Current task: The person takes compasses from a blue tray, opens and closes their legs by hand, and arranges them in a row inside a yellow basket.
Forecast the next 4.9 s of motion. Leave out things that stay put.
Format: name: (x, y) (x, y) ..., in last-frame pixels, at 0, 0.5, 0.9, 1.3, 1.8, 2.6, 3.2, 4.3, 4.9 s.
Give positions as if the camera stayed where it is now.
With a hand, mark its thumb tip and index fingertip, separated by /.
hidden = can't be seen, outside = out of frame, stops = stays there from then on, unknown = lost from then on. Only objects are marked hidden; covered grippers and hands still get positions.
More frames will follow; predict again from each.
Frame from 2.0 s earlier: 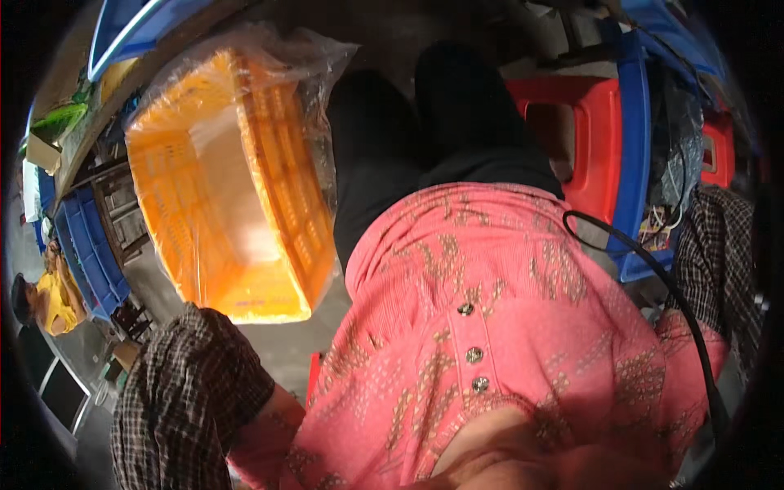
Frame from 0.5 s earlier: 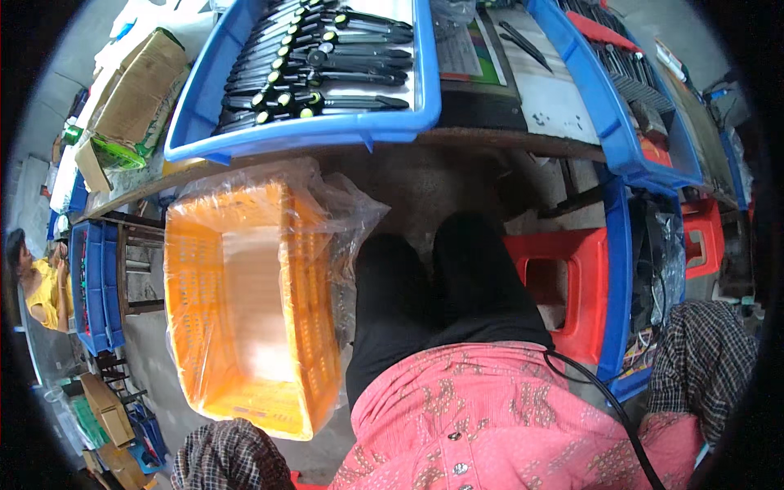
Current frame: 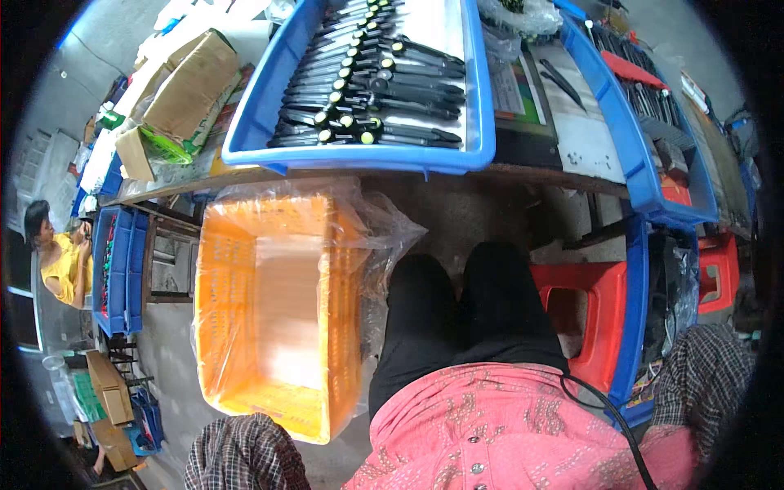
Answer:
bunch of black compasses: (414, 91) (414, 91) (414, 91) (414, 91) (414, 91) (415, 93) (413, 97) (409, 101) (344, 77)

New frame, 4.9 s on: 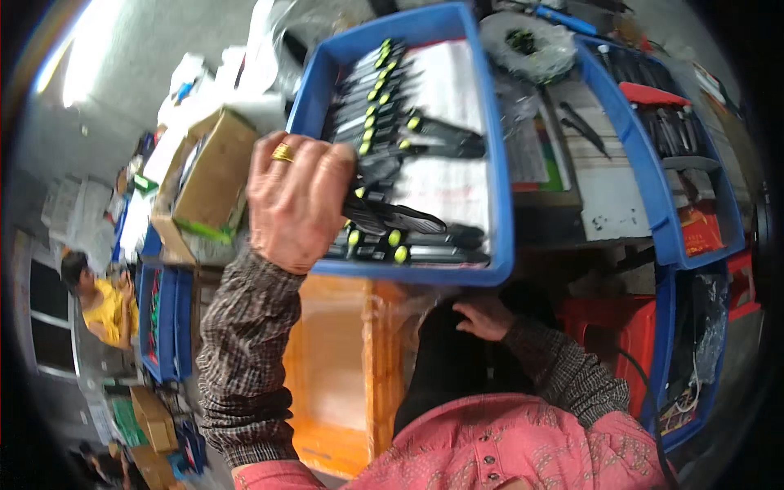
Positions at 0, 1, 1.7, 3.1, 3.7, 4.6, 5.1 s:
bunch of black compasses: (358, 208) (333, 352) (349, 352) hidden hidden hidden hidden
black compass with green hinge: hidden hidden hidden (330, 341) (335, 321) (332, 298) (335, 290)
left hand: (340, 167)/(344, 154) (340, 346)/(342, 345) (351, 346)/(350, 346) (327, 337)/(329, 340) (329, 321)/(331, 327) (330, 298)/(330, 302) (331, 289)/(332, 292)
right hand: (460, 328)/(456, 306) (437, 320)/(437, 312) (439, 316)/(439, 311) stops

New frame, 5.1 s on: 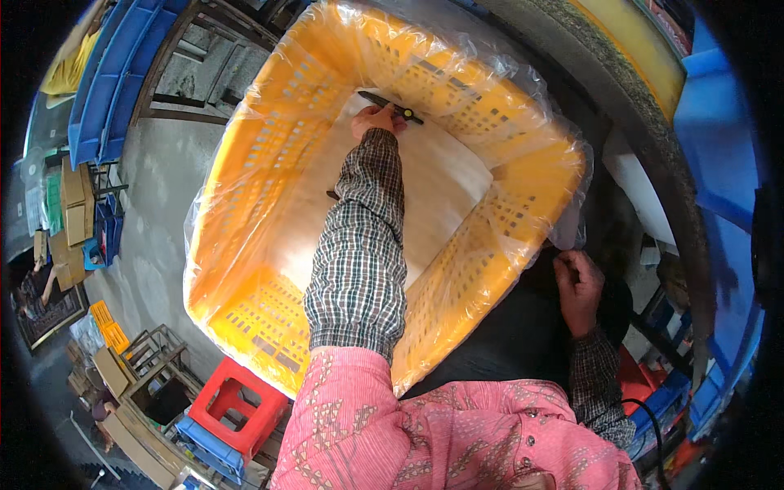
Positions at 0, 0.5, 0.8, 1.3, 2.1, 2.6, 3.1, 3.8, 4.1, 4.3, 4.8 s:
black compass with green hinge: (390, 107) (389, 107) (389, 108) (389, 108) (389, 115) (362, 114) (353, 118) (347, 125) (346, 125) (344, 126) hidden
left hand: (389, 103)/(387, 108) (389, 105)/(379, 111) (372, 108)/(353, 96) (373, 112)/(357, 90) (367, 120)/(370, 112) (349, 134)/(341, 127) (349, 140)/(338, 136) (368, 116)/(361, 95) (370, 108)/(361, 88) (370, 107)/(362, 87) (364, 105)/(361, 97)

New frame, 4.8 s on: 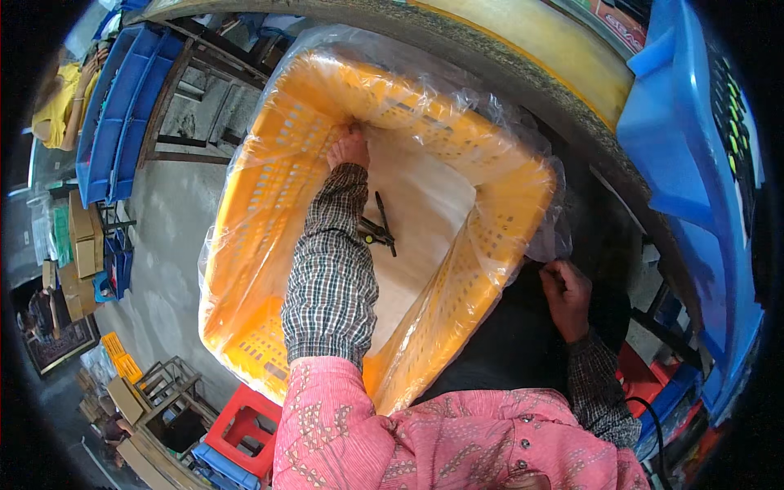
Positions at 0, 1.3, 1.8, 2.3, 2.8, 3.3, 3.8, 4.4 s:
black compass with green hinge: (385, 223) (385, 223) (384, 226) (371, 195) (361, 178) (361, 173) (362, 170) (361, 153)
left hand: (357, 139)/(354, 131) (348, 156)/(348, 148) (370, 210)/(379, 201) (354, 207)/(353, 200) (348, 197)/(344, 189) (346, 190)/(342, 185) (354, 189)/(347, 178) (357, 171)/(347, 165)

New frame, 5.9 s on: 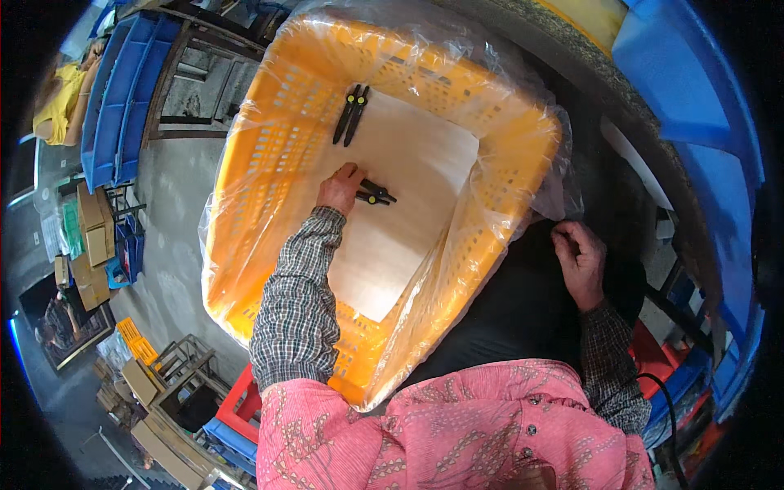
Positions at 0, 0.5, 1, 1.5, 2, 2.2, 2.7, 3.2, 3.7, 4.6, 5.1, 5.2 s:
black compass with green hinge: (371, 187) (363, 173) (369, 131) (368, 115) stops
black compass with green hinge: (361, 196) (361, 196) (361, 196) hidden hidden hidden (362, 196) (368, 175) (372, 123) (374, 118) (377, 124) (377, 124)
left hand: (354, 183)/(361, 176) (354, 185)/(352, 177) (369, 149)/(358, 145) (370, 131)/(360, 130) (368, 127)/(359, 124) (366, 126)/(358, 122) (350, 197)/(358, 184) (361, 189)/(359, 180) (374, 139)/(364, 133) (374, 133)/(361, 123) (369, 141)/(365, 116) (367, 140)/(360, 112)

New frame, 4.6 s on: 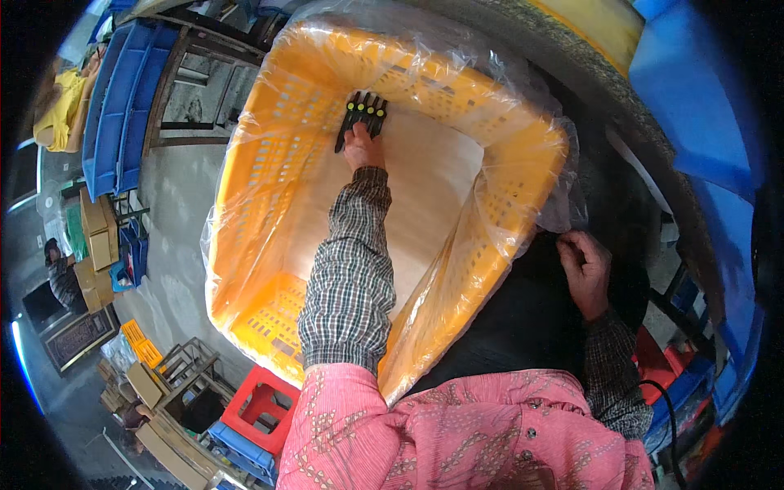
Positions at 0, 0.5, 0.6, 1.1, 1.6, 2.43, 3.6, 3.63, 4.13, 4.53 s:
bunch of black compasses: hidden hidden (740, 264) (740, 264) (739, 272) (720, 263) hidden hidden (651, 399) (557, 362)
right hand: (562, 246)/(563, 239) (559, 243)/(561, 237) (550, 244)/(553, 238) (550, 243)/(554, 233) (555, 236)/(545, 214) (565, 242)/(566, 216) (548, 237)/(554, 231) (546, 236)/(552, 230) (589, 289)/(591, 277) (605, 361)/(593, 345)

